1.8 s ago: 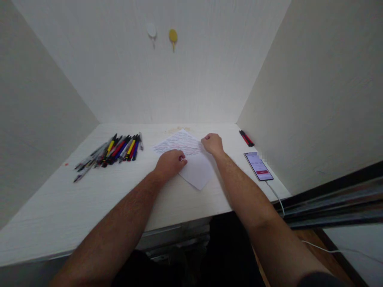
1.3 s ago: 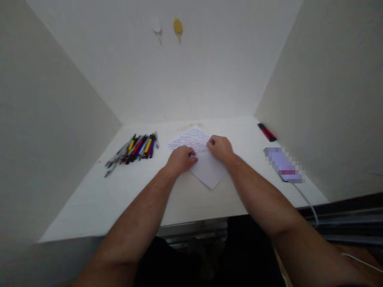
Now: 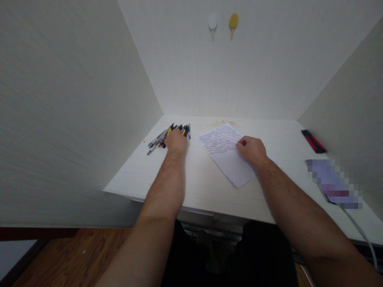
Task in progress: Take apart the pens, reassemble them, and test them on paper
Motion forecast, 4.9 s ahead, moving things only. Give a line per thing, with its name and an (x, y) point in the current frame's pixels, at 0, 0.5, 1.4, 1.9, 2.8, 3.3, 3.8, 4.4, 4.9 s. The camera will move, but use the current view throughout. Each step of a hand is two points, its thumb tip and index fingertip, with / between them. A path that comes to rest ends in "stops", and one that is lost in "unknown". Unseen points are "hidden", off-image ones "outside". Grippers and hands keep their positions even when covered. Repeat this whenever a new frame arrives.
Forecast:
yellow pen barrel: (183, 132) (207, 125) (239, 143) (239, 143) (239, 142) (237, 144) stops
black pen grip tip: (201, 118) (212, 113) (245, 135) (245, 135) (244, 135) (243, 135) (244, 134) (242, 136) (241, 137)
left hand: (183, 137)/(182, 137) (201, 132)/(204, 129) (231, 152)/(230, 146) (231, 150)/(230, 149) (234, 150)/(230, 148) (231, 150)/(231, 153) (231, 150)/(235, 150) (231, 152)/(230, 148) (231, 153)/(230, 149)
right hand: (240, 144)/(240, 146) (239, 139)/(238, 141) (247, 124)/(245, 134) (247, 125)/(246, 133) (246, 126)/(242, 131) (245, 128)/(240, 130) (244, 130)/(241, 129) (243, 127)/(246, 135) (242, 128)/(246, 135)

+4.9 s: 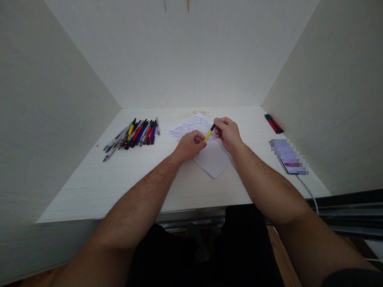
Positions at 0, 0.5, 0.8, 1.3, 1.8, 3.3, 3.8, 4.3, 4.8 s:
yellow pen barrel: (207, 137) (206, 141) (205, 140) (206, 139) (206, 140) (206, 137) (205, 145) (200, 144) (196, 140)
black pen grip tip: (213, 127) (213, 126) (211, 124) (212, 127) (212, 126) (234, 106) (230, 109) (217, 120) (213, 124)
thin ink refill: hidden hidden hidden hidden hidden (218, 122) (218, 127) (217, 138) (213, 144)
left hand: (205, 145)/(204, 141) (205, 143)/(209, 141) (205, 144)/(207, 141) (206, 146)/(205, 140) (206, 145)/(207, 140) (204, 144)/(203, 142) (201, 147)/(202, 149) (195, 146)/(197, 146) (200, 141)/(197, 141)
right hand: (213, 117)/(218, 124) (215, 119)/(214, 120) (214, 118)/(214, 120) (210, 121)/(216, 124) (212, 122)/(212, 123) (229, 107)/(229, 111) (226, 111)/(226, 115) (215, 125)/(217, 126) (210, 129)/(213, 130)

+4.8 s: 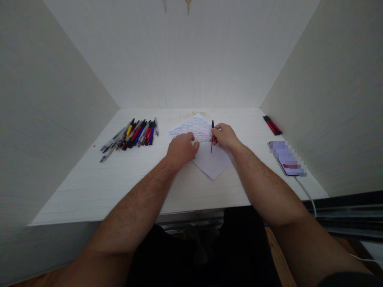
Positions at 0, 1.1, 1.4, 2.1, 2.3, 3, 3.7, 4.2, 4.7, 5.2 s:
yellow pen barrel: (196, 141) hidden hidden (196, 149) stops
black pen grip tip: (212, 125) (215, 130) (216, 131) (218, 136) (219, 140) stops
thin ink refill: (212, 145) (204, 140) (207, 141) (215, 150) stops
left hand: (199, 143)/(196, 142) (205, 147)/(203, 140) (207, 147)/(207, 141) (187, 135)/(189, 137) (184, 134)/(185, 136) (177, 157)/(180, 151) (177, 151)/(179, 149) (177, 148)/(177, 146) (177, 139)/(178, 138) (184, 135)/(186, 135)
right hand: (210, 130)/(213, 131) (213, 140)/(215, 141) (215, 139)/(217, 141) (217, 139)/(222, 140) (216, 138)/(222, 141) (235, 150)/(233, 147) (234, 151)/(233, 148) (234, 152)/(233, 148) (234, 152)/(232, 149) (230, 131)/(228, 131)

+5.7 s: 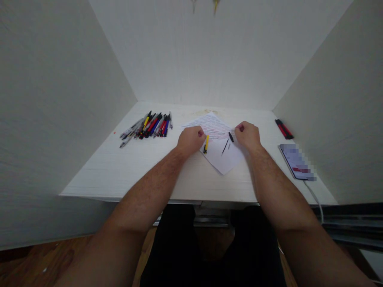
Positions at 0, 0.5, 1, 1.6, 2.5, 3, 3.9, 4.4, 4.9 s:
yellow pen barrel: (206, 143) (208, 139) (208, 139) (207, 138) (209, 134) (209, 134) (216, 134) stops
left hand: (204, 135)/(203, 137) (210, 141)/(205, 138) (209, 143)/(204, 142) (206, 143)/(202, 142) (206, 139)/(204, 139) (206, 139)/(204, 140) (213, 139)/(211, 137) stops
right hand: (238, 130)/(237, 131) (233, 133)/(234, 135) (222, 143)/(225, 143) (221, 144)/(224, 141) (226, 138)/(226, 140) (218, 139)/(218, 139) (227, 127)/(227, 124) (225, 129)/(224, 128) (223, 130)/(222, 130)

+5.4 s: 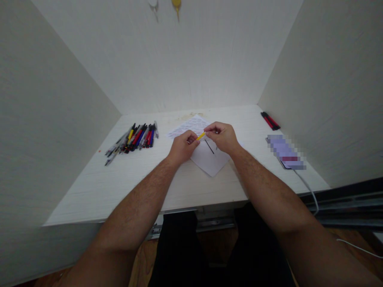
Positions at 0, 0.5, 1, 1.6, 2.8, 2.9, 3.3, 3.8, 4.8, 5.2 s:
yellow pen barrel: (201, 136) (201, 137) (201, 137) (201, 137) (194, 133) (194, 134) (193, 135) (197, 138) (201, 141) (201, 141)
thin ink refill: (210, 147) (210, 147) (210, 147) (210, 147) (205, 143) (205, 143) (204, 144) (213, 132) (208, 130) (209, 130)
left hand: (199, 142)/(197, 141) (199, 142)/(197, 141) (199, 142)/(197, 141) (199, 142)/(197, 141) (195, 136)/(194, 139) (195, 135)/(195, 139) (194, 134)/(196, 137) (198, 137)/(201, 139) (201, 142)/(205, 143) (201, 142)/(205, 144)
right hand: (206, 133)/(205, 132) (206, 133)/(205, 132) (205, 134)/(205, 132) (206, 134)/(204, 131) (209, 144)/(208, 142) (209, 144)/(208, 143) (208, 146)/(206, 144) (213, 125)/(215, 128) (215, 121)/(213, 123) (210, 126)/(212, 126)

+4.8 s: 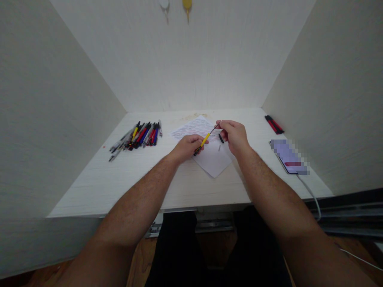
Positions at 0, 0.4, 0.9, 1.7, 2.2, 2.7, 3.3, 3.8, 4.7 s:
thin ink refill: (212, 131) (213, 131) (212, 133) (211, 132) (211, 133) (206, 124) (206, 125) (210, 127) (214, 131)
small metal pen spring: (219, 148) (219, 148) (219, 148) (219, 148) (219, 148) (219, 148) (217, 143) (215, 139) (222, 125)
right hand: (219, 122)/(217, 124) (214, 127)/(216, 127) (213, 128)/(217, 128) (214, 126)/(218, 127) (212, 128)/(215, 129) (219, 140)/(220, 141) (219, 148)/(218, 148) (217, 139)/(215, 139) (224, 121)/(226, 120)

